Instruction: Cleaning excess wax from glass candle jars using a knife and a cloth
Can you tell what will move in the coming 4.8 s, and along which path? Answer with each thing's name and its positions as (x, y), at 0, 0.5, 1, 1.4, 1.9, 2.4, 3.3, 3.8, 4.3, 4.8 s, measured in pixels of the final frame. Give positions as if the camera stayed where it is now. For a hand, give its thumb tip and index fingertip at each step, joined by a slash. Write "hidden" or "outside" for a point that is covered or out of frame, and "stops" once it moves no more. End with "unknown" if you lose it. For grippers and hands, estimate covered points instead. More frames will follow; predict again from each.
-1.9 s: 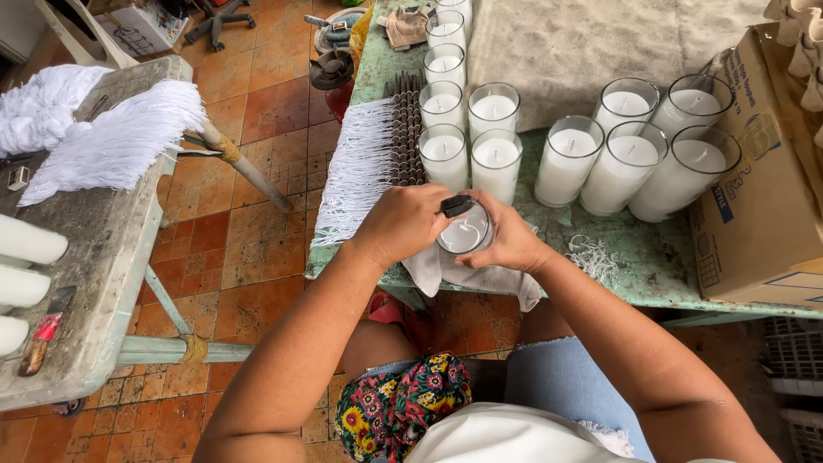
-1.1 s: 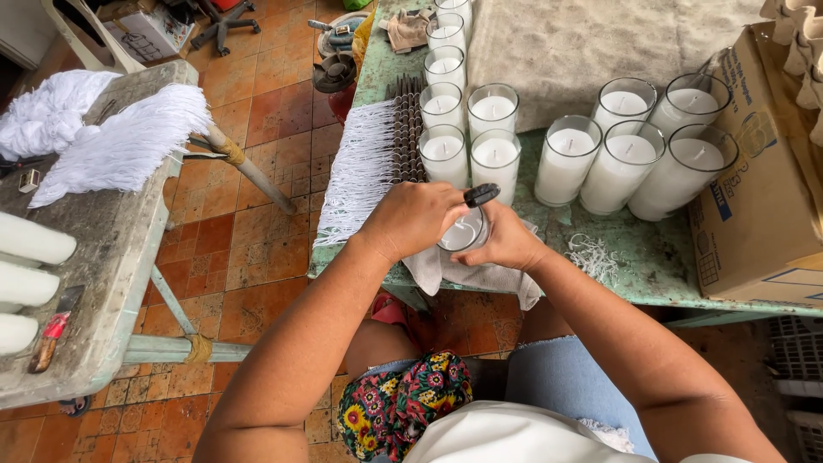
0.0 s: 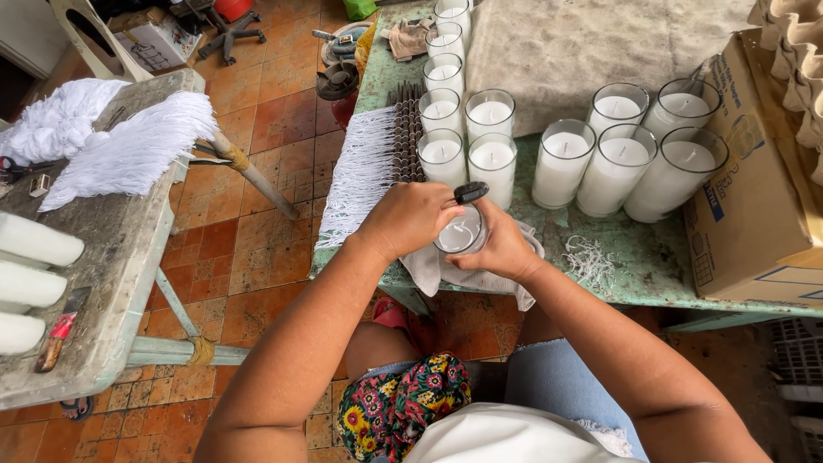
white candle in glass jar: (459, 231) (461, 230) (466, 229) (465, 230) (498, 235) (575, 246) (488, 222) stops
knife with black handle: (464, 197) (458, 180) (450, 179) (455, 177) (381, 208) (374, 224) (381, 230) (443, 202) (440, 196) (440, 192)
left hand: (460, 210)/(443, 214) (460, 208)/(444, 210) (463, 204)/(448, 205) (463, 202)/(447, 202) (427, 192)/(439, 193) (399, 207)/(413, 206) (408, 215)/(418, 210) (474, 193)/(474, 193) (474, 188)/(474, 188) (476, 193)/(477, 199)
right hand: (445, 261)/(457, 195) (448, 261)/(459, 194) (455, 262)/(467, 196) (457, 266)/(463, 198) (477, 256)/(511, 195) (629, 234)/(578, 233) (461, 252)/(509, 191) (473, 244)/(501, 198) (476, 246)/(502, 200) (482, 257)/(516, 189)

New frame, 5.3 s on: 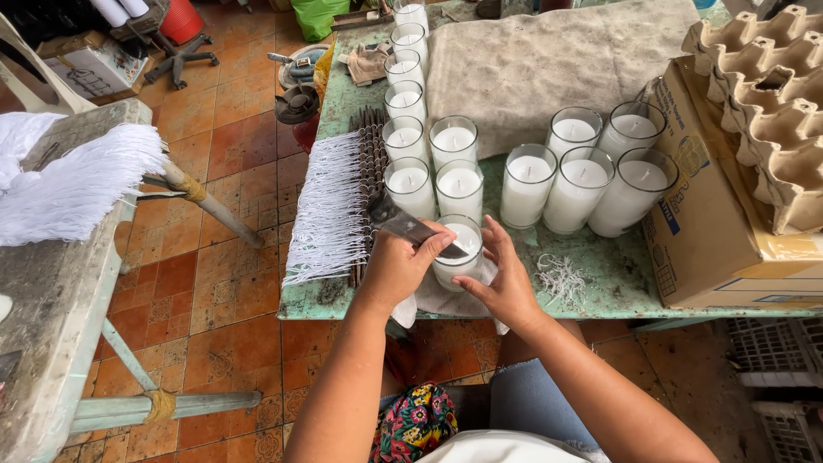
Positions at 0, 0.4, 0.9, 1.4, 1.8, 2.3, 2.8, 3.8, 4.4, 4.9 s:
white candle in glass jar: (457, 252) (454, 250) (451, 252) (455, 252) (456, 253) (515, 265) (542, 262) (465, 254) (526, 269) (490, 261)
knife with black handle: (417, 231) (408, 220) (408, 220) (416, 228) (415, 232) (343, 253) (354, 255) (430, 255) (340, 261) (332, 269)
left hand: (451, 232)/(452, 236) (443, 229)/(447, 229) (446, 229)/(451, 229) (452, 234)/(454, 235) (453, 230)/(456, 229) (369, 232)/(380, 228) (379, 236)/(391, 232) (467, 245)/(469, 244) (365, 243)/(377, 236) (351, 250)/(363, 242)
right hand: (450, 281)/(489, 217) (430, 287)/(478, 210) (445, 285)/(466, 205) (446, 284)/(467, 207) (435, 287)/(464, 221) (558, 240)/(528, 244) (583, 244)/(546, 242) (441, 288)/(475, 228) (574, 243)/(533, 247) (476, 265)/(512, 226)

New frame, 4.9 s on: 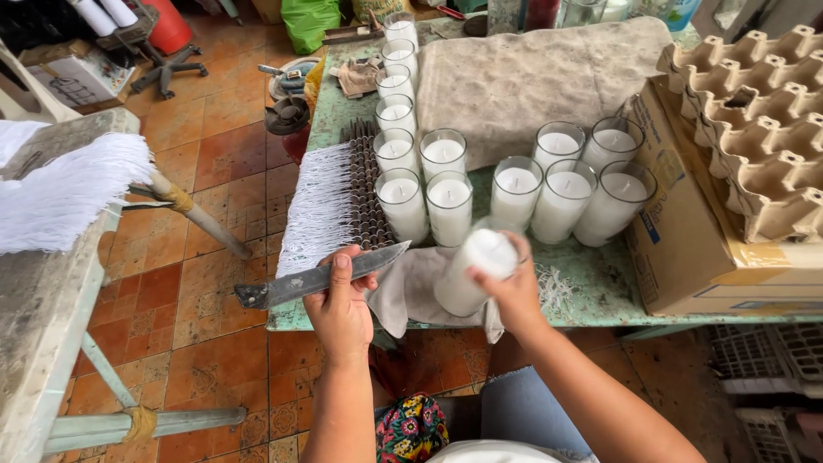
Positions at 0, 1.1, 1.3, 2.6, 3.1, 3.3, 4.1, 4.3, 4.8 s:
white candle in glass jar: (478, 269) (456, 257) (519, 261) (449, 256) stops
knife with black handle: (323, 277) (366, 242) (330, 256) (345, 268) (396, 255) (406, 254) (398, 285) (394, 269) (397, 280)
left hand: (342, 257)/(354, 250) (403, 225)/(411, 223) (361, 234)/(372, 229) (370, 248)/(378, 241) (428, 236)/(423, 234) (433, 237)/(430, 236) (431, 252)/(432, 247) stops
right hand: (465, 272)/(500, 235) (437, 270)/(481, 229) (566, 253)/(526, 254) (441, 282)/(467, 216) (424, 284)/(468, 231) (424, 285)/(467, 231) (423, 292)/(473, 231) (429, 292)/(469, 231) (432, 292)/(470, 229)

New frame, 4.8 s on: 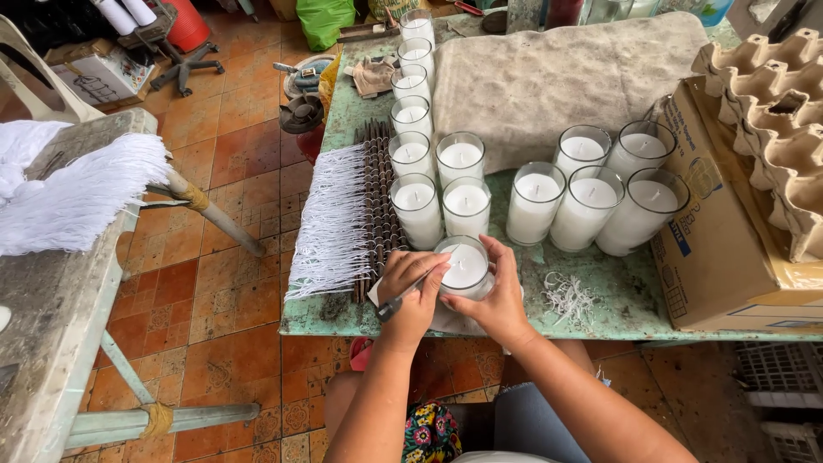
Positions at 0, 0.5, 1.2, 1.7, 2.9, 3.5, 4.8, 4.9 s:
knife with black handle: (409, 292) (409, 269) (398, 266) (396, 258) (408, 256) (411, 259) (417, 252) (416, 252)
left hand: (445, 264)/(447, 259) (444, 255)/(449, 251) (433, 252)/(438, 247) (432, 246)/(439, 242) (445, 242)/(448, 241) (449, 244)/(452, 243) stops
right hand: (444, 301)/(485, 237) (446, 301)/(491, 224) (467, 303)/(483, 220) (464, 300)/(488, 234) (450, 304)/(481, 245) (440, 299)/(494, 243) (471, 307)/(466, 239) (465, 309)/(478, 230)

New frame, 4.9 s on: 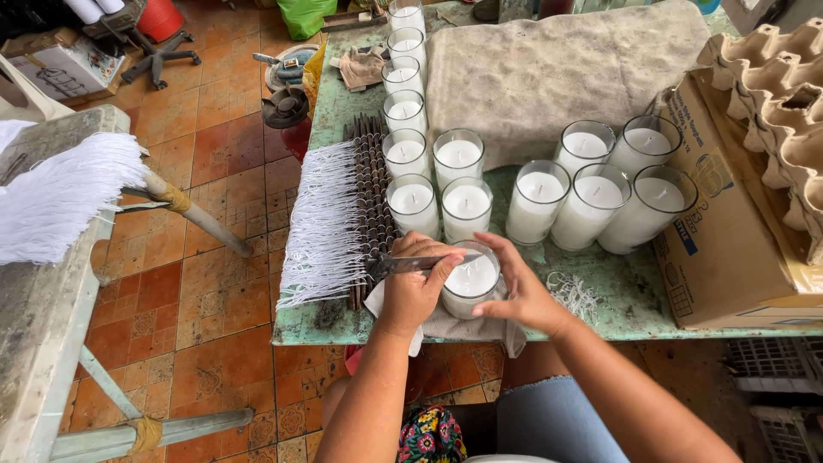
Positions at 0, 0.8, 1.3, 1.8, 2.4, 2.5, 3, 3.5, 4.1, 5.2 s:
white candle in glass jar: (469, 278) (467, 279) (464, 276) (465, 281) (468, 306) (468, 306) (468, 306) (519, 332) (601, 331) (666, 322)
knife with black handle: (419, 262) (417, 266) (422, 257) (395, 244) (486, 256) (558, 258) (358, 276) (430, 289) (419, 304) (419, 304)
left hand: (461, 253)/(462, 254) (459, 257)/(460, 258) (460, 252)/(462, 253) (438, 242)/(443, 245) (549, 273)/(548, 275) (593, 280)/(575, 259) (377, 277)/(382, 249) (417, 319)/(414, 288) (494, 278)/(504, 258) (618, 296)/(621, 237)
right hand: (470, 318)/(480, 233) (451, 318)/(491, 250) (473, 313)/(470, 245) (464, 317)/(474, 243) (523, 282)/(537, 248) (553, 270)/(567, 266) (483, 316)/(511, 246) (477, 324)/(527, 259) (562, 356)/(622, 249) (716, 338)/(740, 242)

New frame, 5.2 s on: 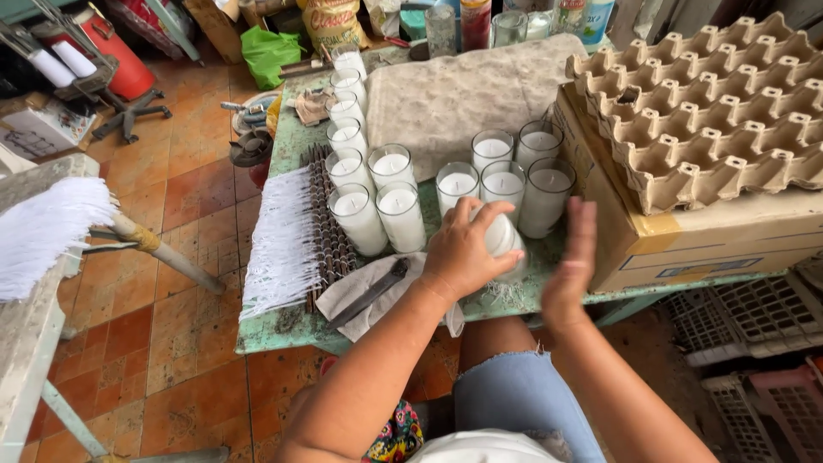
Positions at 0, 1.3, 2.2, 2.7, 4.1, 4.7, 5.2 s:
white candle in glass jar: (498, 240) (416, 288) (389, 276) (389, 275) (477, 263) (409, 264) (395, 258)
knife with black handle: (368, 295) (368, 295) hidden hidden (388, 278) (389, 280) (374, 272)
left hand: (515, 257)/(509, 209) (385, 274)/(420, 246) (367, 290)/(382, 273) (376, 286)/(385, 266) (380, 278)/(377, 277) (380, 298)/(370, 283) (370, 284)/(361, 285)
right hand: (573, 271)/(592, 202) (395, 322)/(453, 244) (395, 310)/(405, 249) (390, 309)/(407, 248) (523, 253)/(488, 250) (394, 291)/(438, 235) (386, 291)/(427, 239)

